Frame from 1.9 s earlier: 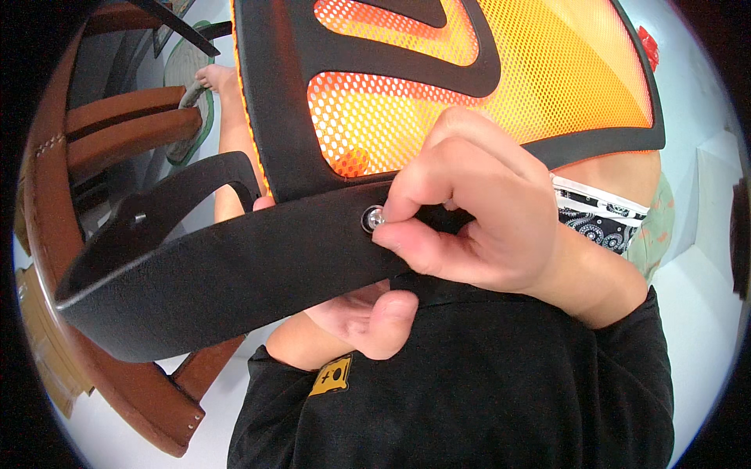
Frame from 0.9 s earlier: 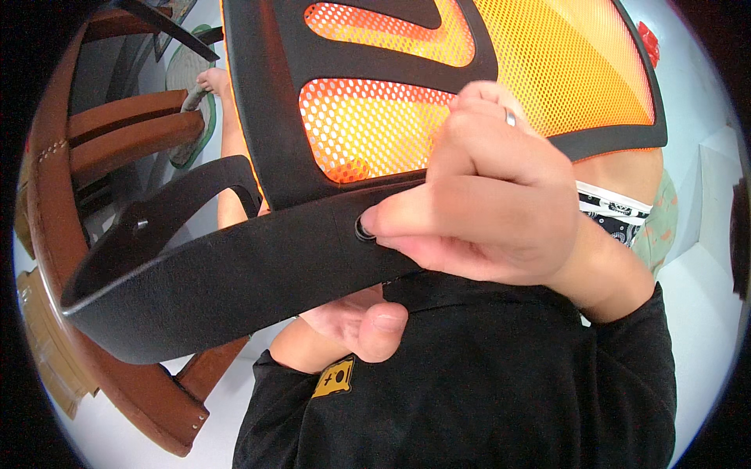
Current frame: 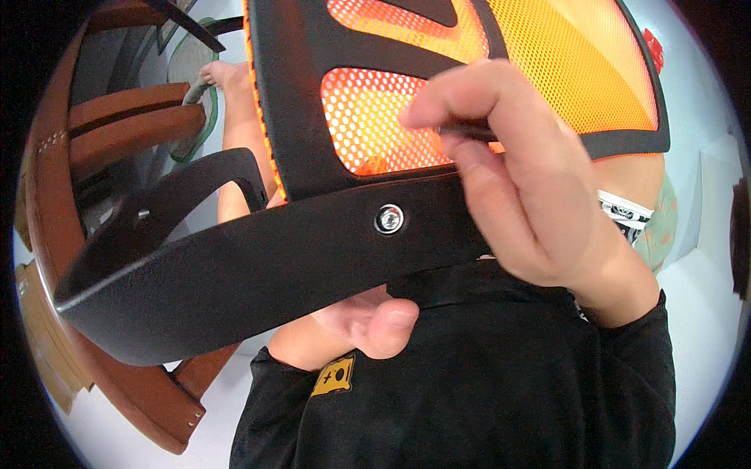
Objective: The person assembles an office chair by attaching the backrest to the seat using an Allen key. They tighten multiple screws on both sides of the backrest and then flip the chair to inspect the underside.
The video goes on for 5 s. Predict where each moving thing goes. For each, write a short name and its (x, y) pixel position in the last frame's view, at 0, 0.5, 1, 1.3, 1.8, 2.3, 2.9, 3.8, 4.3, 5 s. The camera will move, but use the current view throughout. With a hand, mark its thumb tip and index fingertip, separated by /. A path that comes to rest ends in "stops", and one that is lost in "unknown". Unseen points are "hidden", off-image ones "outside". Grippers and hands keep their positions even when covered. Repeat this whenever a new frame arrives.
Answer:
orange mesh chair backrest with black armrests: (481, 47) (459, 27) (463, 3) outside outside outside outside outside outside outside
silver Allen key: (464, 129) (421, 215) (426, 215) (429, 215) (434, 215) (426, 220) (415, 225) (404, 258) hidden hidden
silver hex bolt: (390, 218) (413, 213) (414, 212) (417, 209) (412, 209) (404, 211) (395, 213) (392, 209) stops
left hand: (398, 328)/(302, 205) (402, 309)/(347, 183) (444, 283)/(437, 213) (445, 278)/(429, 211) (442, 277)/(419, 216) (425, 326)/(340, 198) (417, 311)/(335, 205) (414, 259)/(346, 184) (410, 264)/(354, 187) (407, 269)/(333, 173)
right hand: (465, 147)/(410, 128) (466, 212)/(444, 200) (503, 265)/(434, 219) (493, 261)/(427, 229) (517, 244)/(485, 242) (431, 252)/(407, 231) (428, 250)/(481, 225) (417, 255)/(435, 214) (456, 247)/(423, 249) (433, 210)/(456, 204)

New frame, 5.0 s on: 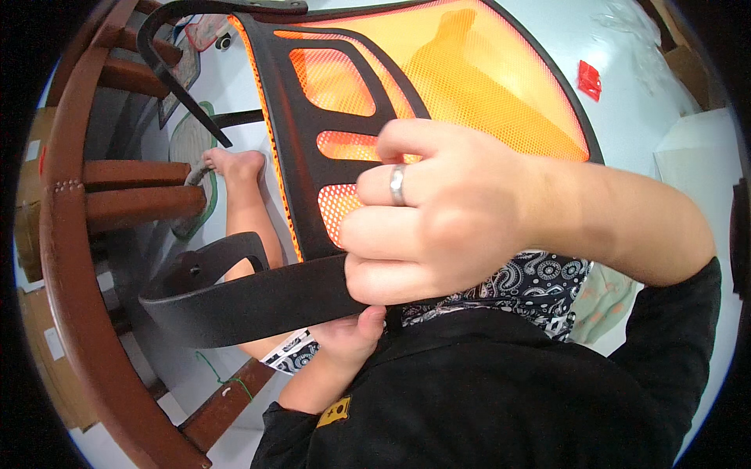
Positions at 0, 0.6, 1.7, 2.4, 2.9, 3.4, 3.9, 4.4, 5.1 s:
orange mesh chair backrest with black armrests: (417, 100) (418, 98) (419, 114) (416, 117) (415, 117) (418, 113) (418, 126) (412, 129) (415, 144)
silver Allen key: hidden (372, 275) (390, 233) hidden hidden hidden (388, 267) (400, 268) (396, 303)
silver hex bolt: (361, 269) (361, 271) (365, 270) (365, 272) (365, 272) (370, 270) (374, 267) (373, 276) (373, 285)
left hand: (380, 312)/(323, 250) (379, 310)/(321, 251) (383, 326)/(329, 264) (386, 326)/(341, 263) (390, 330)/(342, 261) (392, 343)/(339, 258) (392, 347)/(361, 271) (388, 295)/(294, 250) (346, 362)/(290, 250)
right hand: (385, 264)/(394, 257) (389, 278)/(404, 242) (418, 232)/(400, 234) (391, 251)/(383, 255) (388, 275)/(382, 256) (381, 284)/(386, 244) (381, 292)/(408, 258) (405, 279)/(436, 251) (413, 356)/(428, 333)

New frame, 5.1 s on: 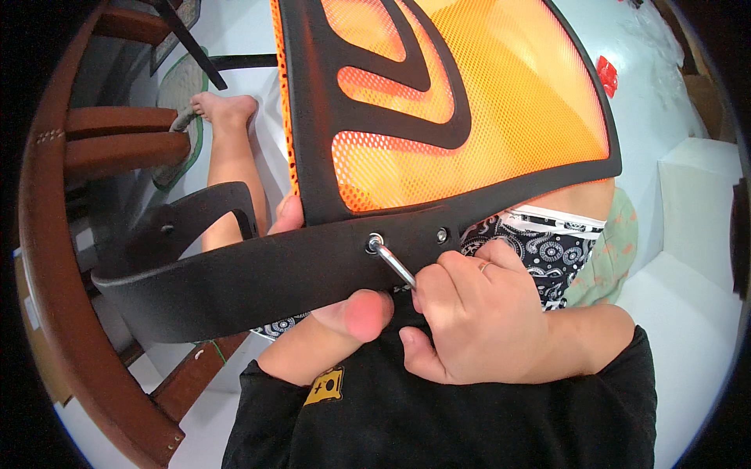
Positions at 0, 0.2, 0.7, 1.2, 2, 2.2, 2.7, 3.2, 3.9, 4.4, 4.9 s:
orange mesh chair backrest with black armrests: (455, 82) (456, 78) (428, 53) (432, 71) (477, 93) (467, 94) (460, 83) (452, 69) (455, 74) (457, 47) (462, 63)
silver Allen key: (398, 266) (401, 268) (385, 277) (372, 308) (379, 296) (416, 230) (404, 228) (390, 231) (398, 239) (403, 245) (407, 251)
silver hex bolt: (374, 243) (374, 243) hidden hidden (387, 263) (387, 263) (379, 261) hidden hidden (385, 262) (387, 264)
left hand: (344, 334)/(282, 192) (301, 355)/(276, 196) (288, 393)/(239, 211) (312, 409)/(276, 234) (333, 329)/(331, 195) (343, 383)/(306, 203) (417, 321)/(329, 210) (413, 282)/(333, 199) (412, 285)/(336, 210) (406, 281)/(353, 211) (404, 279)/(305, 195)
right hand: (412, 328)/(433, 304) (442, 306)/(444, 286) (408, 282)/(318, 269) (374, 349)/(313, 294) (377, 354)/(389, 325) (434, 261)/(428, 233) (432, 250)/(405, 257) (420, 262)/(409, 254) (420, 265)/(404, 248) (427, 241)/(415, 202) (419, 263)/(436, 207)

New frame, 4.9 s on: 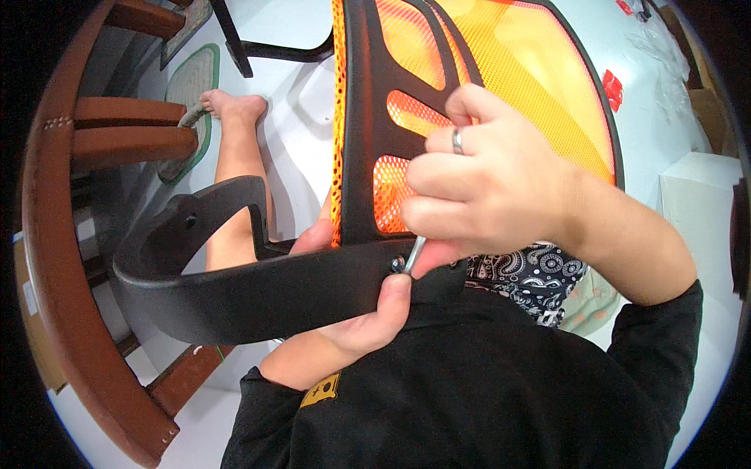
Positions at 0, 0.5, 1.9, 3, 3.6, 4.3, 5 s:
orange mesh chair backrest with black armrests: (475, 76) (485, 108) (440, 90) (441, 281) (469, 157) (445, 25) (455, 74)
silver Allen key: (414, 254) (422, 264) (457, 250) (451, 243) (447, 269) (442, 296) (435, 324)
silver hex bolt: (398, 265) (399, 267) (422, 258) (436, 244) hidden hidden hidden
left hand: (410, 281)/(318, 196) (410, 294)/(298, 171) (438, 273)/(389, 187) (375, 325)/(347, 198) (371, 362)/(350, 234) (364, 393)/(337, 328) (349, 411)/(342, 342)
right hand: (425, 267)/(444, 213) (447, 273)/(461, 245) (441, 279)/(471, 237) (410, 295)/(457, 242) (495, 288)/(463, 275) (455, 281)/(457, 282) (448, 337)/(435, 320)

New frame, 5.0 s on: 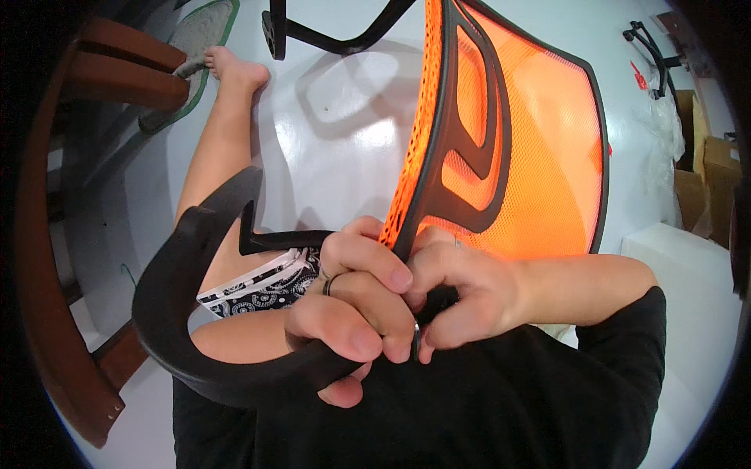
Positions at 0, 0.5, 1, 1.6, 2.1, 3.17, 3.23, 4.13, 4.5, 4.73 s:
orange mesh chair backrest with black armrests: (507, 141) (505, 162) (538, 170) (545, 209) (504, 163) (503, 163) (503, 162) (500, 163) (504, 155) (505, 155)
silver Allen key: (417, 341) (405, 340) (405, 324) (481, 278) (472, 276) (463, 292) (462, 291) hidden hidden hidden
left hand: (345, 416)/(357, 357) (342, 416)/(336, 349) (331, 408)/(346, 311) (320, 397)/(313, 207) (414, 336)/(427, 285) (425, 336)/(441, 299) (426, 336)/(442, 298) (437, 334)/(444, 301) stops
right hand: (423, 354)/(422, 340) (395, 366)/(417, 356) (401, 353)/(403, 344) (451, 301)/(501, 258) (481, 289)/(460, 296) (479, 315)/(468, 309) (479, 314)/(468, 308) (474, 308)/(472, 299) (474, 298)/(469, 292) (470, 294)/(466, 284)

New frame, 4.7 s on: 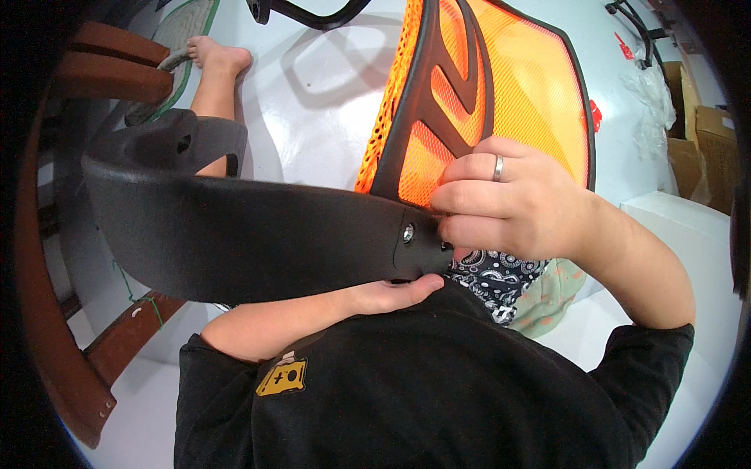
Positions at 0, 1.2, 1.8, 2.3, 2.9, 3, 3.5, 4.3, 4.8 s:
orange mesh chair backrest with black armrests: (490, 100) (491, 87) (523, 119) (528, 131) (523, 148) (520, 139) (531, 125) (527, 136) (528, 138)
silver Allen key: hidden hidden (461, 245) (465, 239) (458, 258) (449, 264) (445, 272) (426, 278) (448, 282)
left hand: (436, 291)/(442, 256) (250, 312)/(323, 101) (257, 370)/(404, 202) (223, 376)/(409, 204) (222, 390)/(378, 217) (224, 392)/(375, 214) (198, 403)/(348, 272) (229, 373)/(322, 263) (211, 367)/(306, 258)
right hand: (470, 241)/(464, 229) (456, 231)/(459, 222) (438, 256)/(469, 232) (461, 251)/(481, 231) (458, 281)/(473, 280) (449, 293)/(464, 288) (449, 292)/(440, 223) (409, 299)/(427, 247) (453, 276)/(454, 270)

